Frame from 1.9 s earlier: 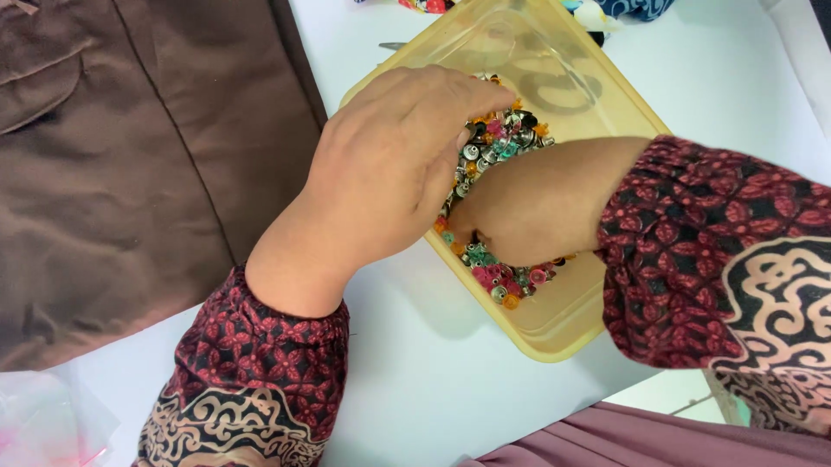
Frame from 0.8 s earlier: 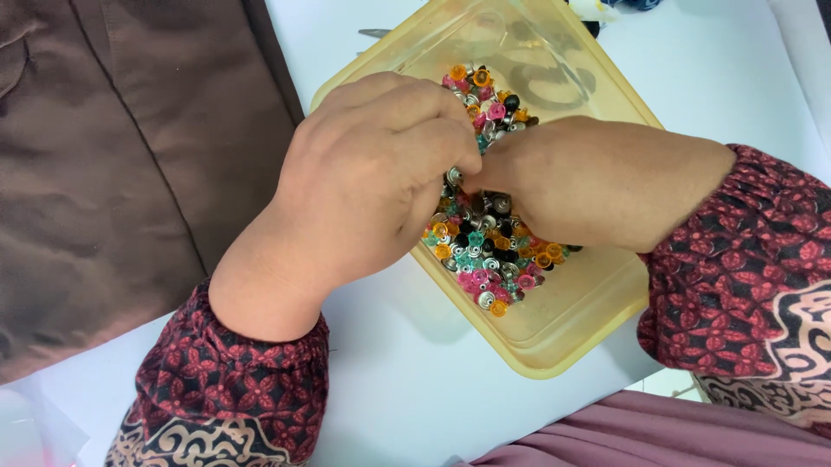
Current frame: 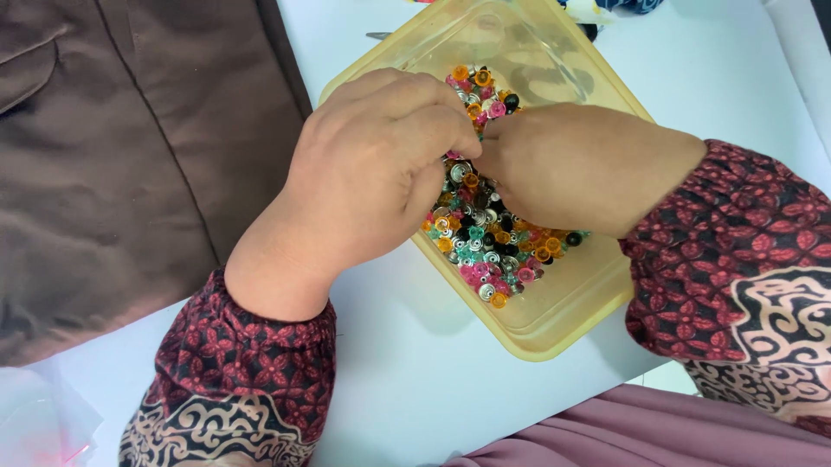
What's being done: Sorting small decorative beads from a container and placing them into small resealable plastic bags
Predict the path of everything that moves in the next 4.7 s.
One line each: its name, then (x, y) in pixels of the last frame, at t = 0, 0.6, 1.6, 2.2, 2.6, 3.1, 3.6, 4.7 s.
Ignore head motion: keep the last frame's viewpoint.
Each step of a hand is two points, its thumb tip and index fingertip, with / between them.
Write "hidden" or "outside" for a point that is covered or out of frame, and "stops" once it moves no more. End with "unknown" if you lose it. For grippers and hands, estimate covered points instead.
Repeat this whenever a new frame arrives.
left hand: (414, 145)/(468, 152) (426, 136)/(468, 149) (461, 133)/(475, 141) (458, 125)/(478, 137) (454, 129)/(476, 140) (456, 128)/(475, 137) (436, 141)/(452, 152) (421, 135)/(458, 128)
right hand: (511, 182)/(508, 185) (494, 139)/(492, 146) (545, 218)/(535, 227) (543, 211)/(536, 219) (510, 186)/(491, 190) (518, 231)/(524, 237) (467, 184)/(479, 180) (493, 223)/(519, 231)

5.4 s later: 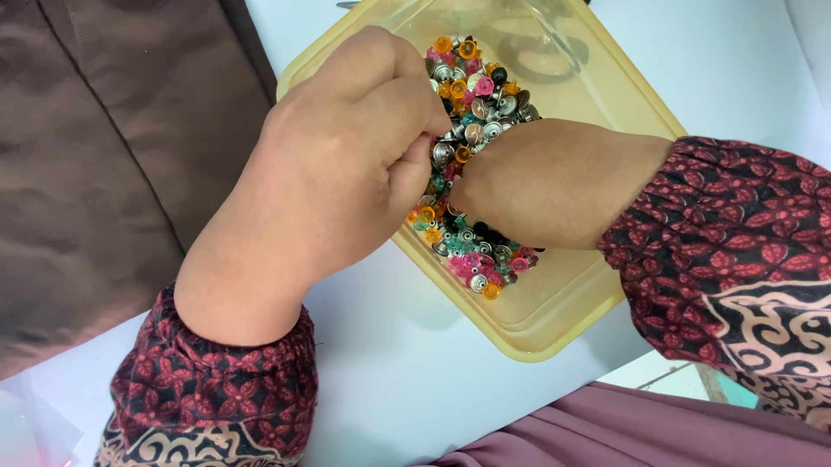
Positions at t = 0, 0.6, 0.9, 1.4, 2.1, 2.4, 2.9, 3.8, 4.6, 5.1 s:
bunch of orange beads: hidden (445, 129) (449, 140) (440, 143) (448, 128) (370, 384) (251, 382) hidden hidden hidden
left hand: (395, 133)/(433, 128) (433, 132)/(441, 117) (437, 124)/(451, 111) (422, 136)/(437, 136) (444, 124)/(455, 123) (355, 372)/(359, 401) (242, 387)/(237, 394) (387, 408)/(391, 358) (413, 116)/(426, 108) (399, 120)/(419, 121)
right hand: (508, 205)/(509, 219) (463, 125)/(449, 116) (477, 138)/(452, 120) (529, 206)/(529, 213) (512, 191)/(533, 198) (417, 316)/(417, 327) (274, 380)/(286, 379) (513, 372)/(530, 371) (475, 176)/(466, 187) (475, 167)/(494, 174)

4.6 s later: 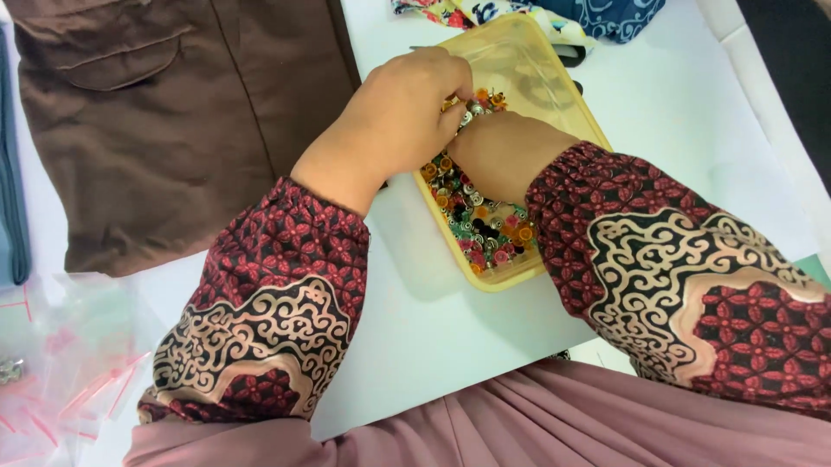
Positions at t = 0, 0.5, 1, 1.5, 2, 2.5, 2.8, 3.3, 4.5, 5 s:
orange bead: hidden hidden hidden (433, 149) (326, 280) (317, 295) (313, 299) hidden hidden hidden
left hand: (454, 102)/(463, 98) (444, 106)/(458, 105) (447, 102)/(456, 94) (428, 163)/(437, 162) (330, 285)/(331, 282) (317, 302)/(322, 294) (315, 310)/(321, 301) (449, 119)/(477, 123) (455, 69)/(479, 73) (444, 77)/(463, 60)
right hand: (493, 160)/(485, 170) (493, 152)/(506, 159) (454, 91)/(474, 111) (444, 167)/(442, 156) (455, 168)/(466, 175) (476, 158)/(454, 166) (493, 160)/(466, 167) (460, 151)/(463, 153) (473, 167)/(475, 170) (454, 64)/(451, 78)

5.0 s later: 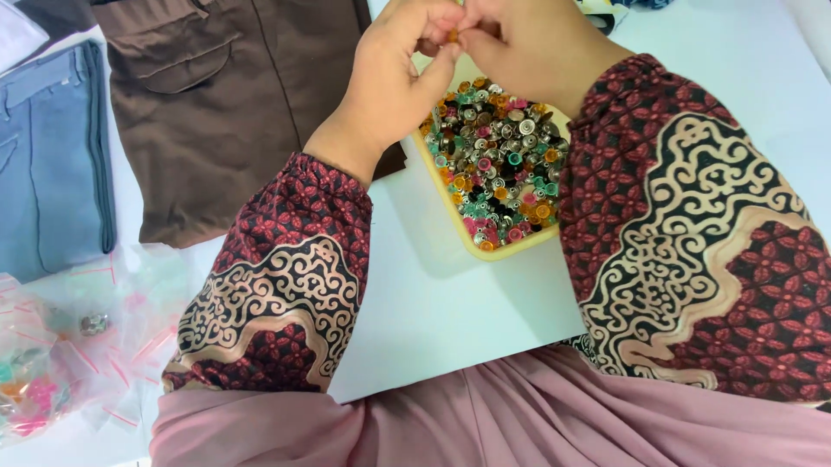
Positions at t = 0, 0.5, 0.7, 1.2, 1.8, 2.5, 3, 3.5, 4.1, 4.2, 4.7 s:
bunch of orange beads: (326, 273) (326, 273) (326, 273) (326, 273) (326, 273) (317, 238) (312, 242) (319, 245) (326, 247) stops
orange bead: (452, 36) (315, 169) (310, 198) (305, 234) hidden hidden hidden hidden hidden hidden hidden
left hand: (451, 48)/(465, 28) (315, 163)/(320, 172) (265, 225)/(260, 229) (308, 235)/(305, 230) (310, 246)/(312, 237) (322, 258)/(315, 226) (317, 248)/(313, 226) (205, 351)/(206, 350) (190, 344)/(158, 325) (191, 343)/(161, 325) (178, 349)/(124, 335)
right hand: (466, 37)/(464, 51) (331, 163)/(334, 175) (279, 214)/(274, 222) (324, 218)/(308, 224) (344, 230)/(323, 228) (346, 230)/(327, 228) (339, 208)/(330, 194) (273, 318)/(265, 308) (149, 309)/(120, 307) (162, 302)/(130, 300) (149, 320)/(143, 322)

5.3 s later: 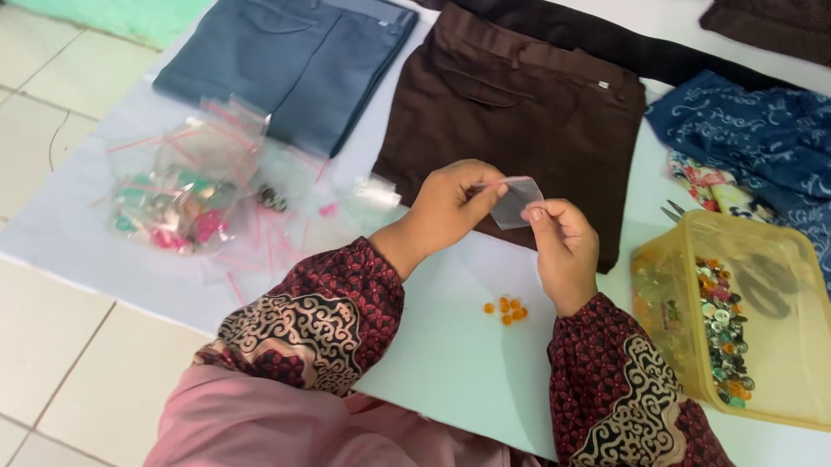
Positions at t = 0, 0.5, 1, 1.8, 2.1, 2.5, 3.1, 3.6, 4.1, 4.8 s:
small clear zip bag: (515, 202) (525, 219) (524, 236) (521, 215) (533, 207) (520, 208) (515, 212) (536, 206) (535, 211) (530, 240)
left hand: (503, 189)/(506, 187) (518, 219)/(518, 222) (525, 230)/(526, 229) (542, 246)/(536, 240) (525, 235)/(530, 239) (516, 244)/(523, 232) (520, 260)/(551, 227) (509, 203)/(505, 163) (506, 196)/(504, 204) (534, 266)/(555, 225)
right hand: (534, 208)/(525, 209) (539, 237)/(547, 205) (545, 237)/(536, 239) (537, 242)/(539, 243) (529, 243)/(534, 245) (537, 238)/(540, 233) (541, 238)/(545, 239) (563, 228)/(570, 229) (569, 223)/(572, 221) (540, 248)/(543, 246)

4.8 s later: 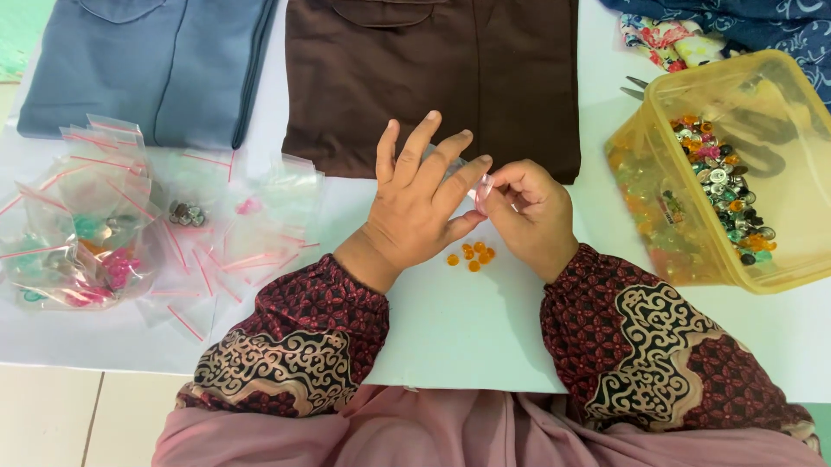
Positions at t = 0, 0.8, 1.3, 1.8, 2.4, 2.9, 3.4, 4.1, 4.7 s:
small clear zip bag: (470, 183) (431, 183) (435, 186) (446, 208) (435, 220) (415, 183) (440, 224) (385, 175) (456, 245)
orange bead: hidden hidden (474, 255) (497, 218) (417, 240) (420, 237) (423, 234) (397, 213) hidden
orange bead: hidden hidden hidden hidden hidden (469, 271) (469, 271) (476, 274) (484, 244)
left hand: (485, 210)/(487, 160) (455, 214)/(426, 151) (457, 219)/(435, 154) (468, 239)/(454, 176) (449, 232)/(445, 174) (426, 206)/(437, 161) (462, 248)/(463, 189) (360, 168)/(404, 130) (470, 275)/(483, 219)
right hand: (485, 188)/(486, 186) (490, 263)/(466, 254) (479, 258)/(460, 248) (505, 223)/(501, 226) (487, 241)/(474, 248) (491, 241)/(486, 243) (513, 229)/(522, 221) (479, 268)/(480, 268) (495, 245)/(491, 240)

